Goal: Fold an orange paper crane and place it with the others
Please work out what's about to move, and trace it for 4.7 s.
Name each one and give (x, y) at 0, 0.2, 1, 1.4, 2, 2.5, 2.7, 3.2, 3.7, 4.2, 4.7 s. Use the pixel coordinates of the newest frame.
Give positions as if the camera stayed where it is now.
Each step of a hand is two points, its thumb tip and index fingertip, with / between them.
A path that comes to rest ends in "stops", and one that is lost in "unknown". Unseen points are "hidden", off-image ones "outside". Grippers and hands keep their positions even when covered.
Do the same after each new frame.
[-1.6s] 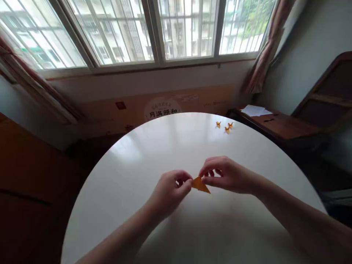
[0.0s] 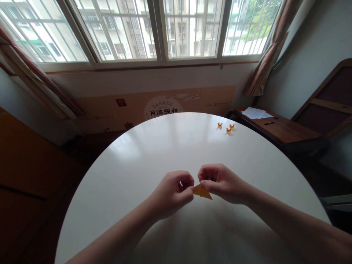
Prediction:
folded orange paper: (202, 191) (203, 186) (200, 190) (203, 196) (202, 193) (200, 189) (199, 189) (194, 174) (195, 173) (194, 185) (198, 182)
left hand: (191, 192)/(191, 194) (188, 187)/(188, 190) (196, 182)/(191, 188) (198, 186)/(195, 192) (198, 183)/(194, 191) (197, 180)/(192, 188) (197, 181)/(193, 188) (188, 168)/(186, 175) (193, 176)/(190, 184) (195, 178)/(193, 183) (198, 177)/(192, 185)
right hand: (204, 187)/(203, 188) (204, 181)/(204, 182) (197, 185)/(200, 187) (199, 191)/(204, 193) (200, 191)/(206, 189) (203, 189)/(206, 184) (201, 188)/(205, 186) (201, 167)/(198, 171) (197, 172)/(198, 175) (196, 179)/(196, 182) (197, 180)/(192, 173)

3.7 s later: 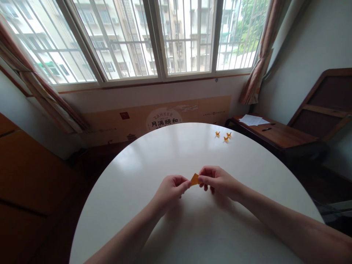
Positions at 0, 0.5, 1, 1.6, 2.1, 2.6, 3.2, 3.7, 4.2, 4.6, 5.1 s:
folded orange paper: (195, 180) (194, 190) (198, 187) (195, 183) (196, 183) (196, 185) (195, 187) (197, 187) (194, 187) (193, 186) (195, 178)
left hand: (193, 182)/(191, 189) (195, 184)/(193, 188) (197, 182)/(193, 190) (195, 182)/(193, 186) (196, 186)/(194, 185) (196, 190)/(193, 185) (191, 195)/(195, 187) (199, 195)/(195, 188) (197, 190)/(195, 185) (188, 187)/(188, 188) (192, 190)/(197, 180)
right hand: (196, 178)/(198, 182) (195, 184)/(196, 188) (197, 185)/(193, 179) (196, 186)/(197, 188) (195, 188)/(197, 190) (195, 190)/(197, 191) (196, 189)/(196, 188) (197, 190)/(195, 189) (198, 191)/(196, 189) (196, 189)/(195, 187) (198, 183)/(197, 179)

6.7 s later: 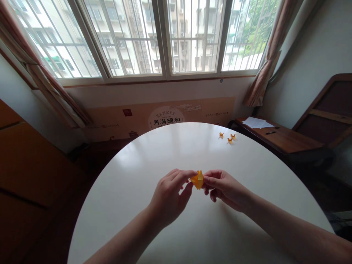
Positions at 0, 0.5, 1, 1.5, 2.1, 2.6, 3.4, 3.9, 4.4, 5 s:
folded orange paper: (198, 180) (196, 181) (199, 181) (202, 185) (202, 192) (204, 195) (201, 185) (201, 190) (203, 188) (204, 197)
left hand: (190, 184)/(198, 178) (199, 184)/(199, 190) (201, 184)/(201, 185) (201, 182)/(200, 187) (203, 188)/(199, 191) (202, 193)/(199, 196) (200, 182)/(197, 187) (200, 185)/(199, 188) (199, 188)/(204, 189) (202, 193)/(203, 197)
right hand: (203, 179)/(201, 185) (201, 181)/(200, 182) (202, 181)/(200, 183) (204, 180)/(202, 183) (200, 188)/(200, 189) (202, 189)/(202, 193) (202, 183)/(201, 183) (202, 188)/(202, 190) (204, 193)/(204, 191) (207, 197)/(206, 197)

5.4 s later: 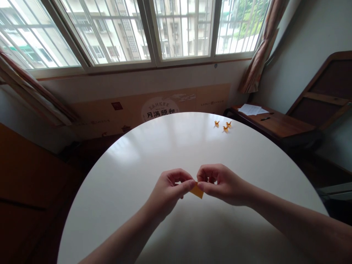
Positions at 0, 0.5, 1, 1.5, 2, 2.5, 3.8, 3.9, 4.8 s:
folded orange paper: (197, 191) (186, 175) (192, 184) (193, 179) (196, 179) (200, 166) (198, 160) (197, 161) (194, 162)
left hand: (198, 182)/(194, 188) (185, 167)/(181, 172) (194, 176)/(191, 173) (192, 176)/(192, 183) (197, 180)/(194, 187) (189, 175)/(187, 182) (168, 162)/(171, 157) (169, 164)/(172, 159) (168, 157)/(163, 150)
right hand: (197, 188)/(201, 190) (201, 172)/(206, 176) (194, 180)/(195, 185) (194, 179)/(195, 185) (195, 179)/(194, 182) (199, 164)/(197, 165) (199, 164)/(194, 154) (198, 166)/(193, 155) (195, 162)/(193, 162)

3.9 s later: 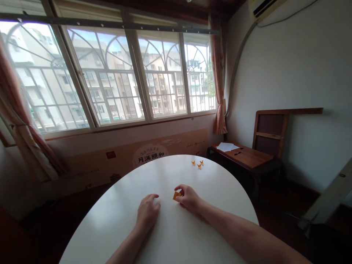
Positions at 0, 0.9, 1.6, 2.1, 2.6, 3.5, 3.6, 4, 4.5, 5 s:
folded orange paper: (177, 196) (175, 198) (176, 197) (181, 187) (180, 187) (177, 190) (177, 191) (178, 194) stops
left hand: (157, 202)/(159, 197) (156, 197)/(153, 191) unknown
right hand: (177, 200)/(174, 192) (176, 198)/(175, 198) (173, 193)/(175, 196) (180, 183)/(181, 185) (180, 183)/(181, 185) (177, 189)/(178, 191) (177, 190)/(178, 192) (180, 194)/(179, 194) stops

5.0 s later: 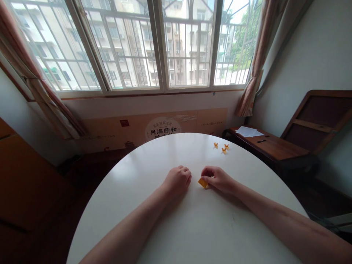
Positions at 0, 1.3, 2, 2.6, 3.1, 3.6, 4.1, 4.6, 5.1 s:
folded orange paper: (203, 183) (205, 192) (206, 193) (206, 193) (206, 193) (206, 193) (206, 193) (206, 193) hidden
left hand: (190, 177)/(190, 181) (190, 167)/(190, 187) (192, 168)/(191, 188) (195, 172)/(191, 189) (193, 184)/(191, 189) (188, 185)/(194, 187) (188, 189)/(194, 191) (192, 182)/(195, 186) (214, 186)/(207, 207)
right hand: (203, 178)/(203, 179) (207, 187)/(206, 189) (214, 187)/(209, 188) (206, 176)/(218, 189) (207, 176)/(223, 192) (207, 179)/(224, 191) (208, 180)/(224, 192) (205, 179)/(222, 192) (206, 198)/(207, 205)

